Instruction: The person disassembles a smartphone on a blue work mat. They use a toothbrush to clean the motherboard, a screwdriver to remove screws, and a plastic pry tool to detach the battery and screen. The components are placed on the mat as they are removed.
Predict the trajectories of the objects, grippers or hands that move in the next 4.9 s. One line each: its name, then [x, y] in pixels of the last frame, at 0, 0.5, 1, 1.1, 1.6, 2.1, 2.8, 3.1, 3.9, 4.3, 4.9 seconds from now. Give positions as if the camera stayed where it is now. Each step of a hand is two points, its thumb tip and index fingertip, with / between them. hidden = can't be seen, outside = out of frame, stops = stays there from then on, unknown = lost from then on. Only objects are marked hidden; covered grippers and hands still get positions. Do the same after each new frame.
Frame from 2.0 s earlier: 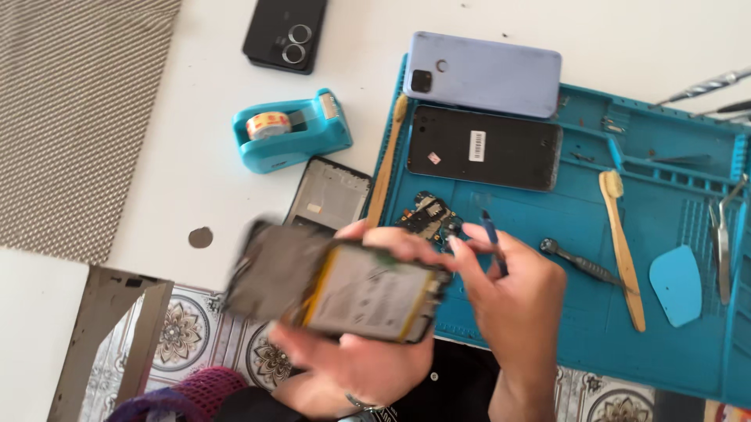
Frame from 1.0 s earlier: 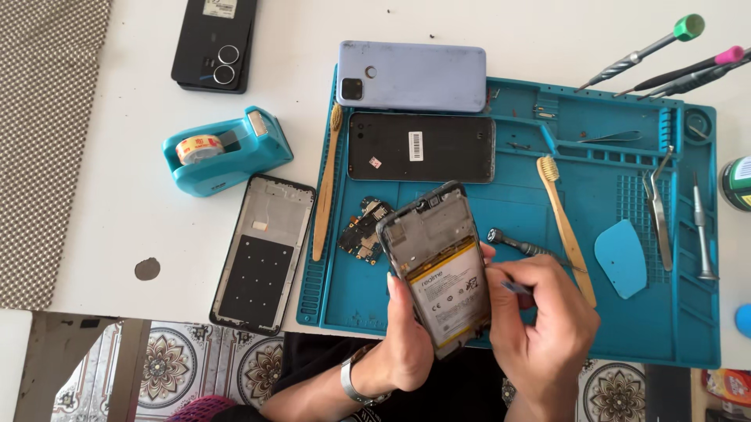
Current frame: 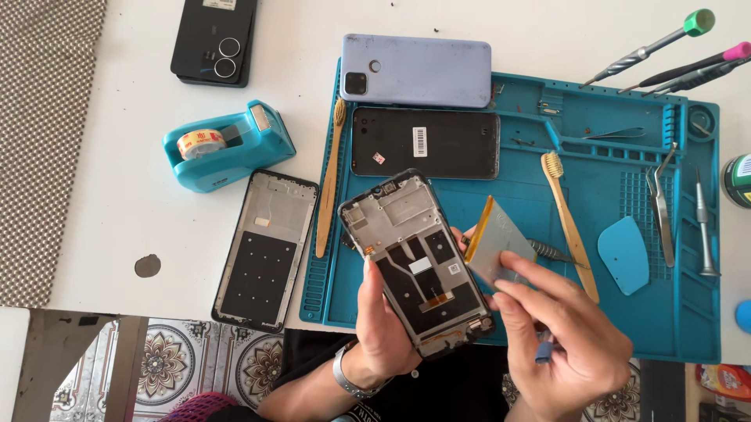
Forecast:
phone mid-frame chassis: [415, 263] [417, 260] [447, 267] [466, 276] [449, 255] [441, 253] [433, 273] [426, 273] [426, 269] [430, 265] [428, 276]
white and yellow phone battery: [500, 246] [485, 234] stops
blue pry tool: [544, 349] [569, 245] [566, 277] [507, 289] [547, 345] [537, 341] [559, 324] [513, 365] [510, 377] [517, 374] [520, 390]
left hand: [366, 250]/[458, 231] [352, 246]/[462, 230] [394, 244]/[490, 247] [416, 251]/[488, 249] [396, 232]/[482, 229] [384, 236]/[477, 228] [427, 331]/[457, 230] [407, 310]/[459, 238] [443, 317]/[454, 232] [454, 324]/[451, 228] [448, 348]/[448, 227]
right hand: [502, 277]/[514, 269] [548, 221]/[543, 232] [517, 241]/[534, 215] [481, 276]/[498, 236] [501, 304]/[510, 292] [499, 311]/[530, 265] [473, 316]/[495, 304] [450, 333]/[457, 299] [440, 355]/[458, 296] [450, 353]/[465, 295] [456, 362]/[465, 305]

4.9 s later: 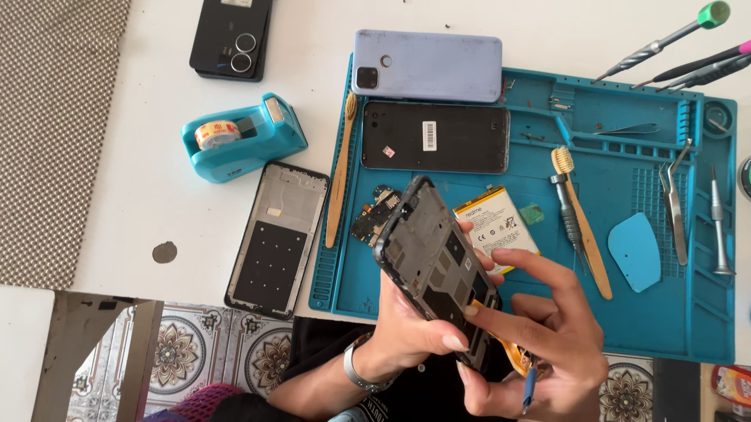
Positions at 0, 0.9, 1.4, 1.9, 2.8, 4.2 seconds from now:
phone mid-frame chassis: [439, 270] [421, 290] [432, 292] [429, 287] [451, 284] [423, 268]
phone screen with orange flex cable: hidden [424, 284] [434, 285] [431, 271] [451, 266] [428, 249]
blue pry tool: [529, 384] [489, 382] [481, 388] [475, 371] [501, 374] [545, 365]
left hand: [458, 339]/[460, 222] [427, 308]/[411, 243] [444, 309]/[412, 222] [460, 308]/[411, 213] [482, 306]/[425, 208] [450, 283]/[400, 189]
right hand: [465, 355]/[475, 299] [440, 330]/[484, 293] [450, 318]/[497, 309] [451, 298]/[496, 284] [467, 300]/[519, 284] [557, 389]/[564, 383]

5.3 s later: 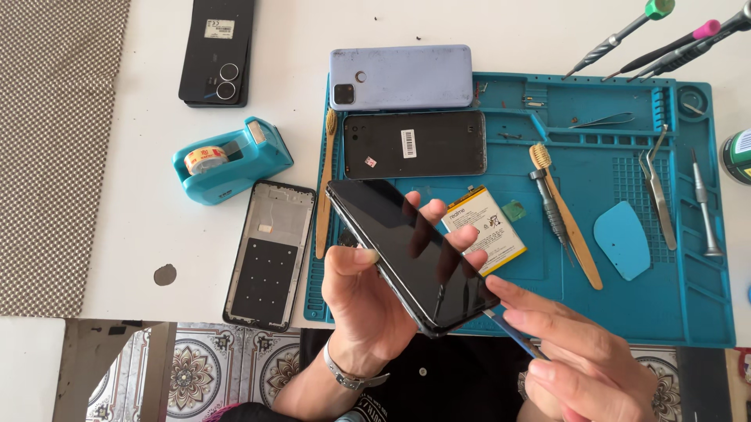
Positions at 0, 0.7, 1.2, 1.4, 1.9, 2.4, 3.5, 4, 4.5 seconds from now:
phone mid-frame chassis: [399, 272] [405, 258] [423, 267] [418, 263] [426, 263] [424, 259] [429, 268] [426, 269] [423, 277]
phone screen with orange flex cable: [413, 254] [419, 243] [423, 247] [421, 244] [439, 253] [438, 253] [477, 229] [492, 216] [498, 216]
blue pry tool: [519, 338] [558, 330] [513, 332] [489, 318] [473, 323] [470, 317] [552, 294] [584, 253] [598, 251]
left hand: [365, 246]/[416, 196] [379, 237]/[418, 209] [470, 302]/[391, 197] [487, 304]/[400, 202] [527, 334]/[441, 220] [525, 342]/[436, 210] [436, 232]/[444, 210] [397, 238]/[424, 219] [386, 246]/[435, 225]
right hand: [562, 385]/[548, 357] [578, 332]/[572, 326] [527, 378]/[529, 350] [508, 345]/[505, 327] [481, 373]/[486, 347] [484, 358]/[485, 338] [518, 266]/[530, 263] [542, 246]/[543, 254] [561, 245]/[550, 250]

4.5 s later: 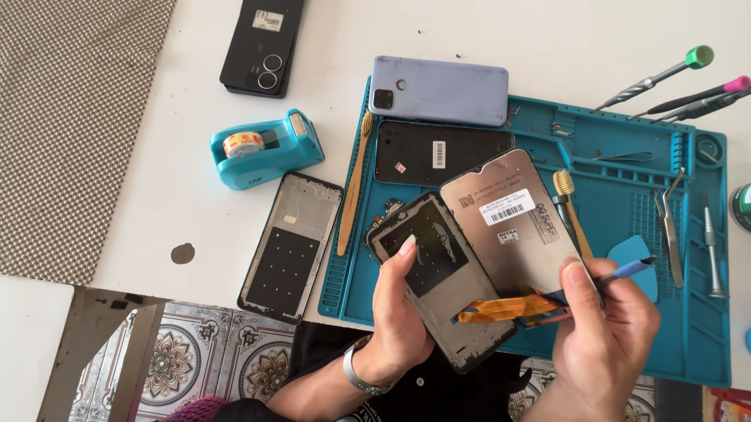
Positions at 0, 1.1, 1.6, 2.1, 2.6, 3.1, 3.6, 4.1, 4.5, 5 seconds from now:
phone mid-frame chassis: [440, 281] [334, 282] [406, 306] [407, 319] [386, 301] [446, 320] [462, 305] [433, 291] [444, 267] [469, 320]
phone screen with orange flex cable: [516, 232] [584, 212] [494, 221] [485, 228] [473, 209] [442, 143] [437, 162] stops
blue pry tool: [610, 277] [712, 254] [591, 213] [538, 278] [554, 148] [454, 95] [427, 147] [545, 198] stops
left hand: [407, 247]/[456, 233] [290, 285]/[326, 223] [394, 285]/[460, 238] [401, 310]/[456, 250] [358, 297]/[409, 226] [435, 298]/[481, 262] [419, 248]/[502, 250] [352, 238]/[454, 238] [383, 239]/[433, 209] [446, 377]/[434, 265]
right hand: [575, 267]/[563, 271] [654, 250]/[645, 260] [562, 244]/[559, 258] [490, 308]/[500, 272] [504, 223]/[542, 179] [450, 140]/[426, 109] [434, 168]/[433, 122] [559, 209]/[564, 184] [461, 365]/[518, 242] [505, 378]/[517, 279]

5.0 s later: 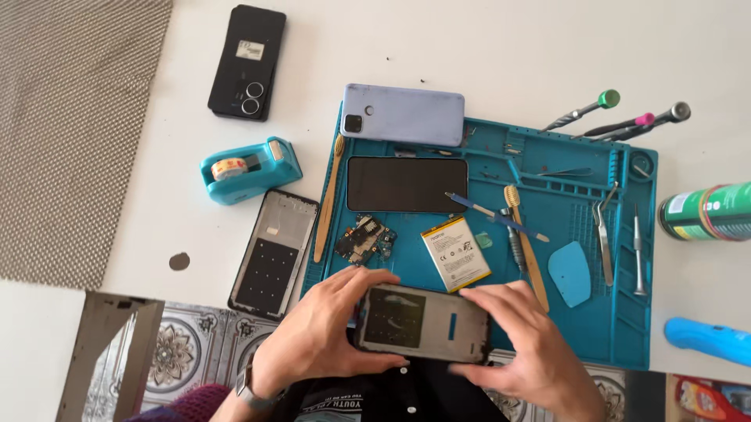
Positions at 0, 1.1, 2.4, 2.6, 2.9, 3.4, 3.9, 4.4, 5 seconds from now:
phone mid-frame chassis: [424, 324] [429, 351] [434, 352] [432, 348] [429, 350] stops
white and yellow phone battery: [455, 253] [496, 175] [452, 158] stops
phone screen with orange flex cable: [407, 184] [407, 184] [402, 177] [394, 172] stops
small blue circuit board: [386, 243] [386, 243] [386, 243] [386, 243] [386, 243] [377, 233] [380, 233] [377, 229] [353, 228]
left hand: [401, 371]/[395, 279] [399, 384]/[415, 308] [404, 383]/[422, 307] [403, 380]/[422, 304] [398, 383]/[423, 307] stops
right hand: [453, 371]/[465, 288] [530, 169]/[529, 156] [408, 214]/[411, 167] [405, 217]/[405, 181] [383, 269]/[406, 241] [370, 252]/[377, 222] [421, 249]/[422, 232] [371, 253]/[381, 217] [367, 256]/[368, 218]

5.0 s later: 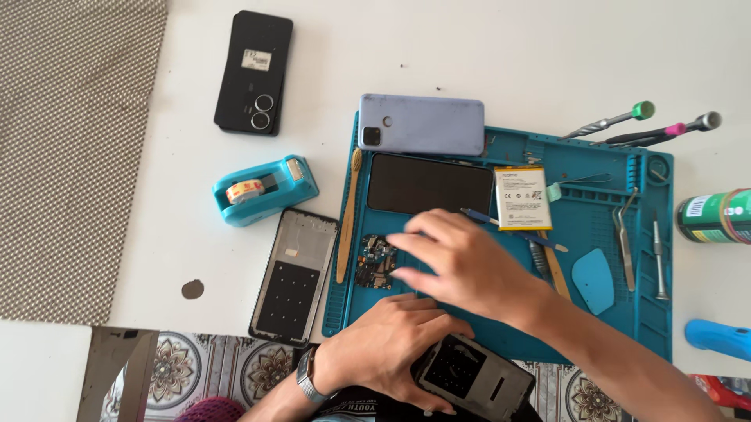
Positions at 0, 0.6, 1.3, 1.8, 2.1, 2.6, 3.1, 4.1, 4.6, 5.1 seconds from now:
phone mid-frame chassis: [474, 377] [477, 379] [477, 376] [481, 355] [486, 332] [482, 311] [484, 303] [481, 295] stops
white and yellow phone battery: [522, 198] [528, 204] [481, 189] [462, 191] stops
blue pry tool: [514, 230] [514, 230] [526, 238] [532, 242] [535, 244] [587, 227] stops
dark gray screwdriver: [539, 258] [539, 258] [539, 258] [539, 258] [539, 258] [539, 258] [595, 259] [657, 297] stops
slim silver screwdriver: [659, 258] [659, 258] [659, 258] [659, 258] [659, 258] [659, 258] [659, 258] [698, 262] [726, 233] [726, 233]
green spray can: [718, 218] [718, 218] [718, 218] [718, 218] [718, 218] [718, 218] [718, 218] outside [559, 379] [635, 407]
left hand: [446, 416]/[463, 333] [450, 414]/[464, 333] [451, 413]/[466, 329] [459, 391]/[459, 309] [464, 373]/[451, 287] [462, 351]/[445, 272] [467, 347]/[460, 269] [465, 345]/[449, 259] [463, 334]/[426, 240] [459, 330]/[428, 246]
right hand: [401, 279]/[401, 241] [513, 216]/[547, 189] [480, 227]/[471, 156] [480, 235]/[487, 187] [541, 255]/[549, 242] [517, 326]/[531, 277] [582, 275]/[599, 269] outside [548, 417]/[542, 319] outside/[613, 341]

